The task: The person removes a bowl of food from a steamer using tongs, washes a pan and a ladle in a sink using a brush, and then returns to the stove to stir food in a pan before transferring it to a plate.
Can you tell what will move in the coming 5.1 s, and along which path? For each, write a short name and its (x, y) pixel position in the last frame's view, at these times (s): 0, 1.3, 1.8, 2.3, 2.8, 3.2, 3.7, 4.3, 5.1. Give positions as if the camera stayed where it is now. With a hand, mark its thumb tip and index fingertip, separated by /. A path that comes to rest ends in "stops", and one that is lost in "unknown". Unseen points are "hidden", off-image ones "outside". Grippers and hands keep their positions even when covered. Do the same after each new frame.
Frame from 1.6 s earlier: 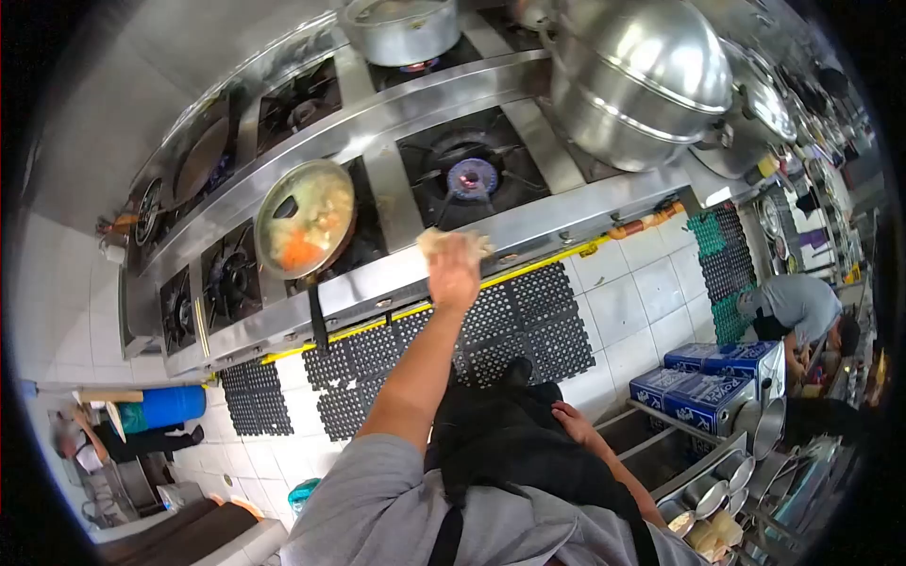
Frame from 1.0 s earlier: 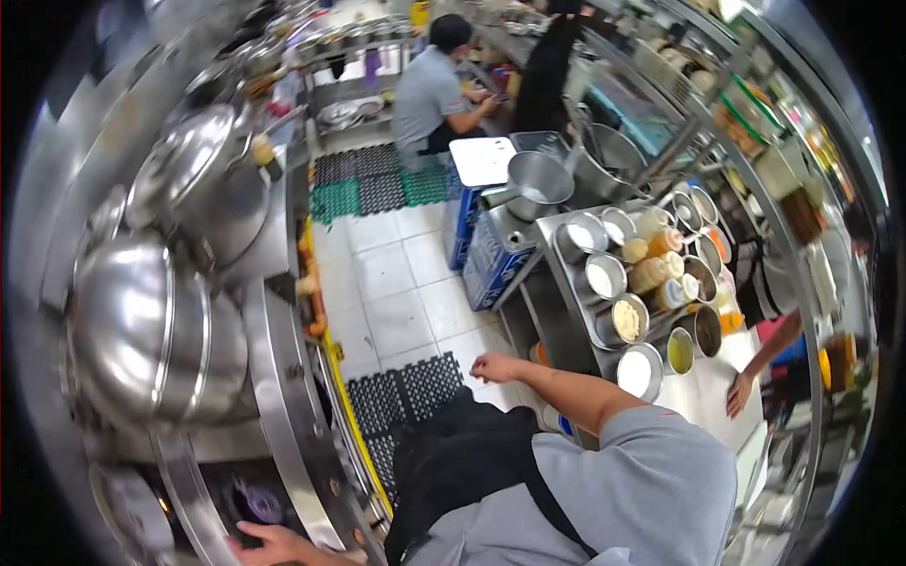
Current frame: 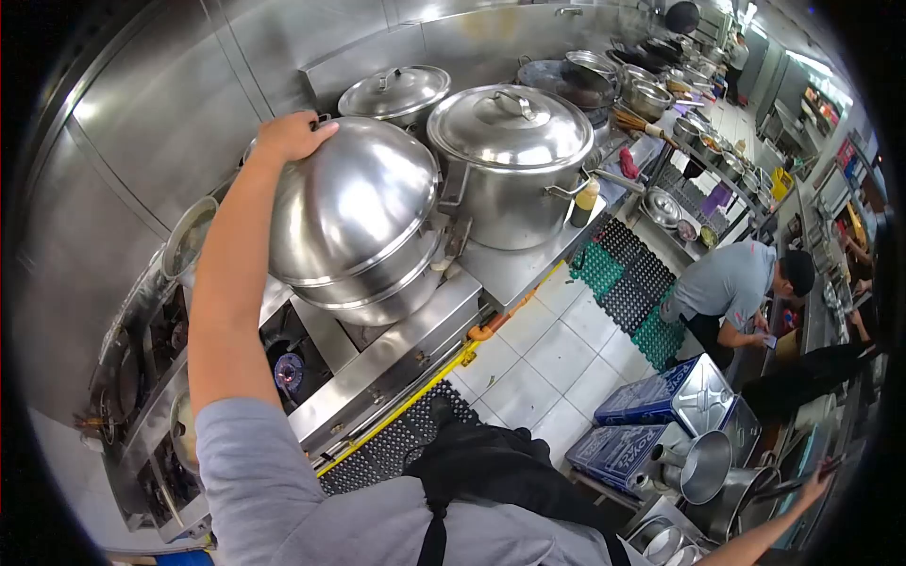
domed steel steamer lid: (347, 195) (290, 152) (299, 154) (350, 206) (344, 195) (344, 195) (344, 195) (344, 195) hidden
long metal tongs: (793, 481) (380, 110) (395, 70) (582, 161) (658, 257) (526, 409) (216, 538) hidden hidden
bamboo basket of dumplings: hidden (308, 203) (301, 179) (403, 261) (486, 351) (353, 526) outside hidden hidden
left hand: (333, 123)/(314, 120) (207, 104)/(216, 119) (221, 97)/(229, 115) (326, 128)/(305, 125) (400, 398)/(403, 397) (408, 455)/(389, 446) outside outside unknown
right hand: (824, 462)/(831, 456) (390, 31)/(376, 55) (418, 12)/(400, 67) (672, 127)/(595, 180) (733, 253)/(643, 272) (573, 435)/(482, 411) (228, 562)/(245, 529) unknown

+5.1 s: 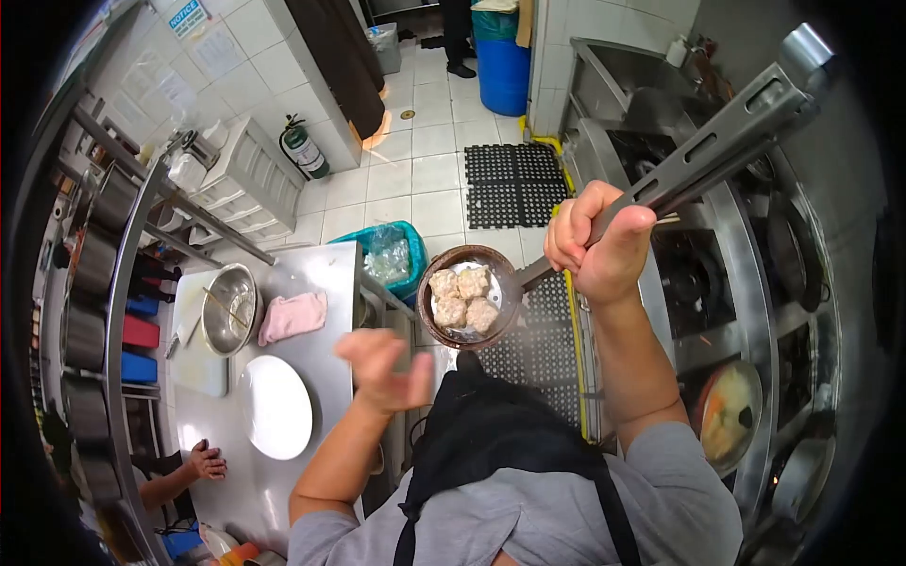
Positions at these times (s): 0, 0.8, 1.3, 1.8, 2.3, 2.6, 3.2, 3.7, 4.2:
long metal tongs: (665, 184) (286, 194) (244, 241) (239, 245) (236, 251) (234, 254) (237, 255) (276, 219) (291, 151)
bamboo basket of dumplings: (469, 297) (276, 223) (266, 208) (264, 220) (262, 224) (261, 227) (261, 228) (254, 183) (245, 193)
left hand: (424, 354)/(401, 342) (299, 171)/(221, 166) (214, 256)/(225, 249) (216, 258)/(225, 249) unknown
right hand: (660, 224)/(584, 233) (273, 224)/(282, 224) (323, 243)/(307, 240) (323, 257)/(304, 255) (308, 230)/(285, 218) (304, 240)/(281, 232) (302, 239)/(283, 241) (314, 256)/(287, 237) (279, 170)/(291, 183)

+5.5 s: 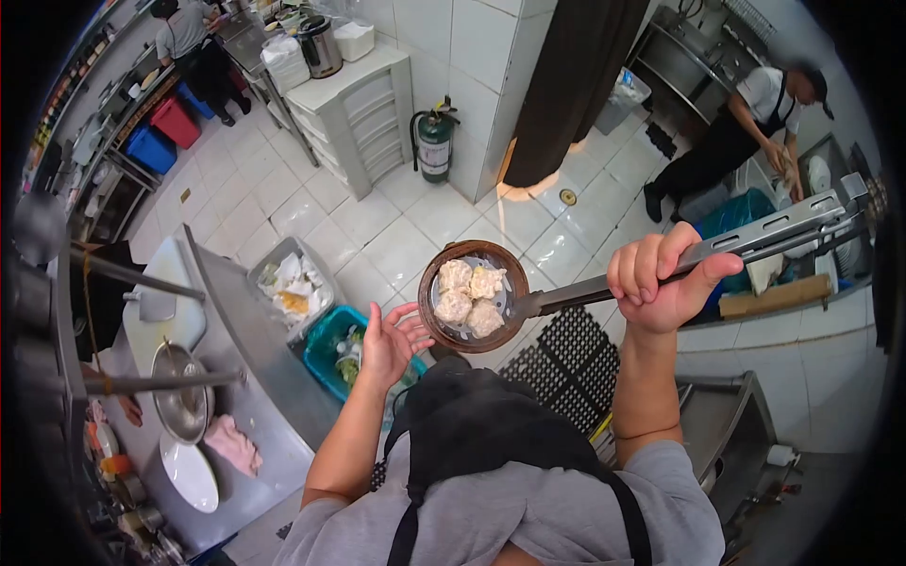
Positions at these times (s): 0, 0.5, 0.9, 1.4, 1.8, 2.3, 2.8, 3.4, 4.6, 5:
long metal tongs: (694, 259) (548, 28) outside outside outside outside (194, 18) (400, 166) (672, 450) outside
bamboo basket of dumplings: (473, 296) (403, 80) (334, 11) (243, 35) (223, 30) (235, 28) (216, 3) hidden hidden hidden
left hand: (370, 301)/(418, 304) (337, 171)/(361, 179) (329, 292)/(327, 300) (312, 277)/(319, 284) (241, 253)/(246, 258) (311, 229)/(319, 232) (273, 199)/(278, 206) (443, 162)/(438, 178) (686, 462)/(680, 472) outside
right hand: (744, 268)/(668, 271) (593, 12)/(541, 29) outside outside outside outside/(246, 3) (188, 28)/(193, 36) (408, 147)/(386, 164) (494, 453)/(484, 463) (480, 519)/(463, 517)

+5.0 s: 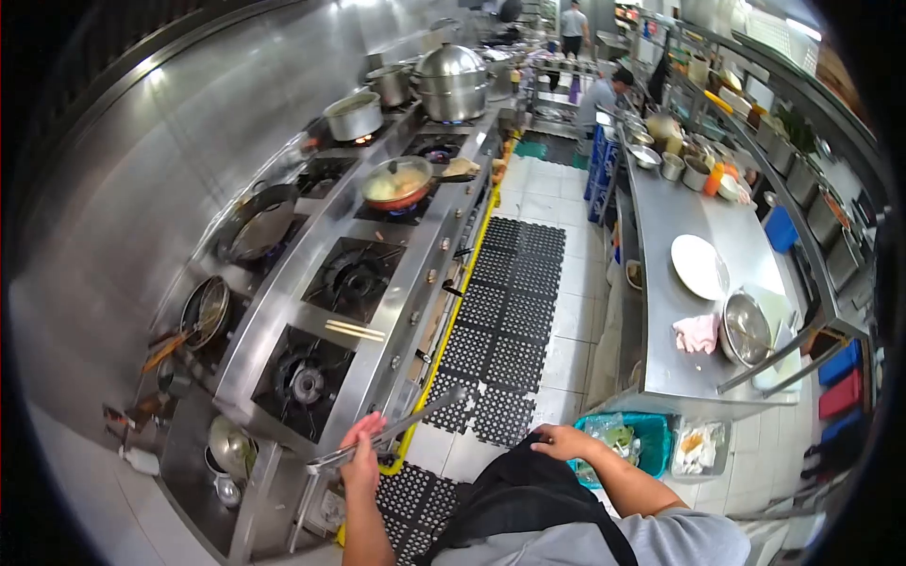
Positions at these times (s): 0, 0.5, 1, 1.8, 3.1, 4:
long metal tongs: (385, 433) (500, 264) (513, 148) (571, 83) hidden hidden
left hand: (362, 431)/(369, 417) (447, 235)/(465, 226) (446, 138)/(458, 128) (537, 57)/(549, 60) (647, 65)/(646, 60) (682, 291)/(696, 297)
right hand: (533, 448)/(537, 433) (560, 345)/(562, 344) (575, 256)/(575, 263) (609, 270)/(603, 277) (556, 221)/(551, 224) (509, 283)/(507, 283)

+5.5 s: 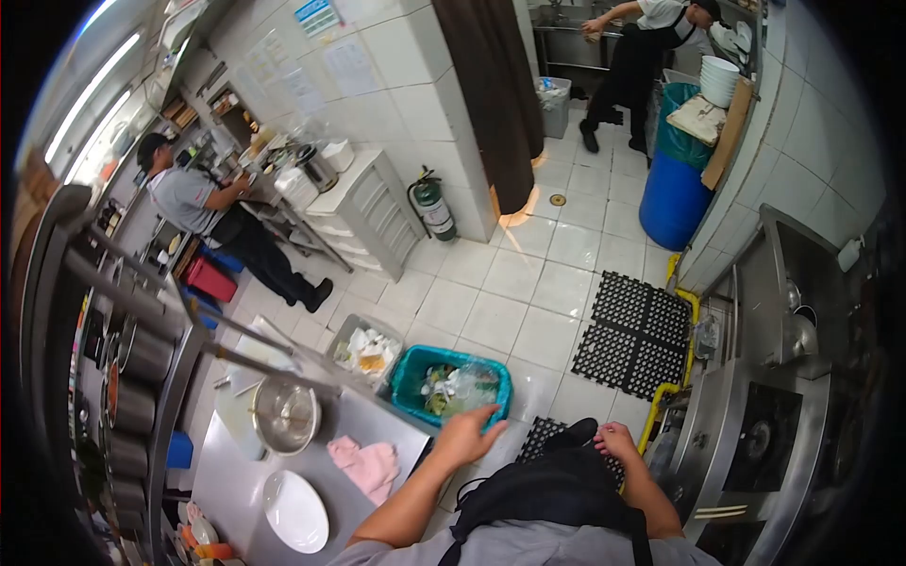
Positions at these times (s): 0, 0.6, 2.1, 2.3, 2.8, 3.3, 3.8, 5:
long steel ladle: hidden (822, 291) (820, 296) (802, 322) (832, 303) (841, 306) (822, 292) (849, 267)
green scouring pad: hidden hidden (864, 348) (864, 348) (864, 347) (865, 346) (848, 320) (854, 276)
left hand: (505, 425)/(497, 407) (684, 290)/(681, 280) (800, 267)/(798, 267) (775, 284)/(777, 283) (834, 286)/(829, 295) (844, 294)/(845, 292) (799, 273)/(796, 269) (818, 243)/(818, 241)
right hand: (600, 428)/(599, 430) (710, 299)/(710, 306) (857, 299)/(849, 303) (860, 287)/(852, 297) (871, 317)/(874, 323) (864, 348)/(866, 355) (852, 317)/(853, 325) (853, 281)/(852, 279)

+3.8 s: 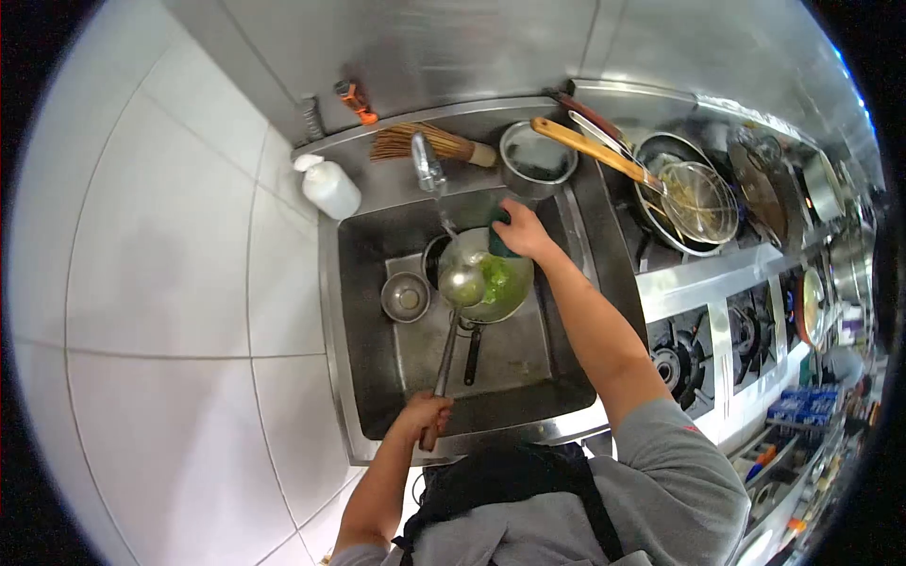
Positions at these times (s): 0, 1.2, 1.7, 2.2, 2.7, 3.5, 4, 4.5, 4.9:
long steel ladle: (456, 318) (441, 300) (433, 298) (432, 280) (391, 295) (411, 279) (434, 277) (436, 273) (461, 279)
green scouring pad: (501, 235) (413, 226) (425, 202) (458, 183) (478, 228) hidden hidden (440, 282) (453, 290)
left hand: (450, 397)/(445, 403) (451, 454)/(441, 449) (431, 460)/(422, 453) (414, 436)/(403, 434) (412, 412)/(399, 418) (392, 413)/(378, 411) (403, 410)/(389, 404) (442, 393)/(428, 388) (453, 392)/(453, 398)
right hand: (495, 221)/(501, 208) (426, 233)/(419, 229) (440, 223)/(444, 216) (451, 196)/(451, 196) (478, 227)/(475, 229) (400, 247)/(395, 231) (440, 213)/(441, 214) (438, 278)/(434, 288) (444, 269)/(446, 283)

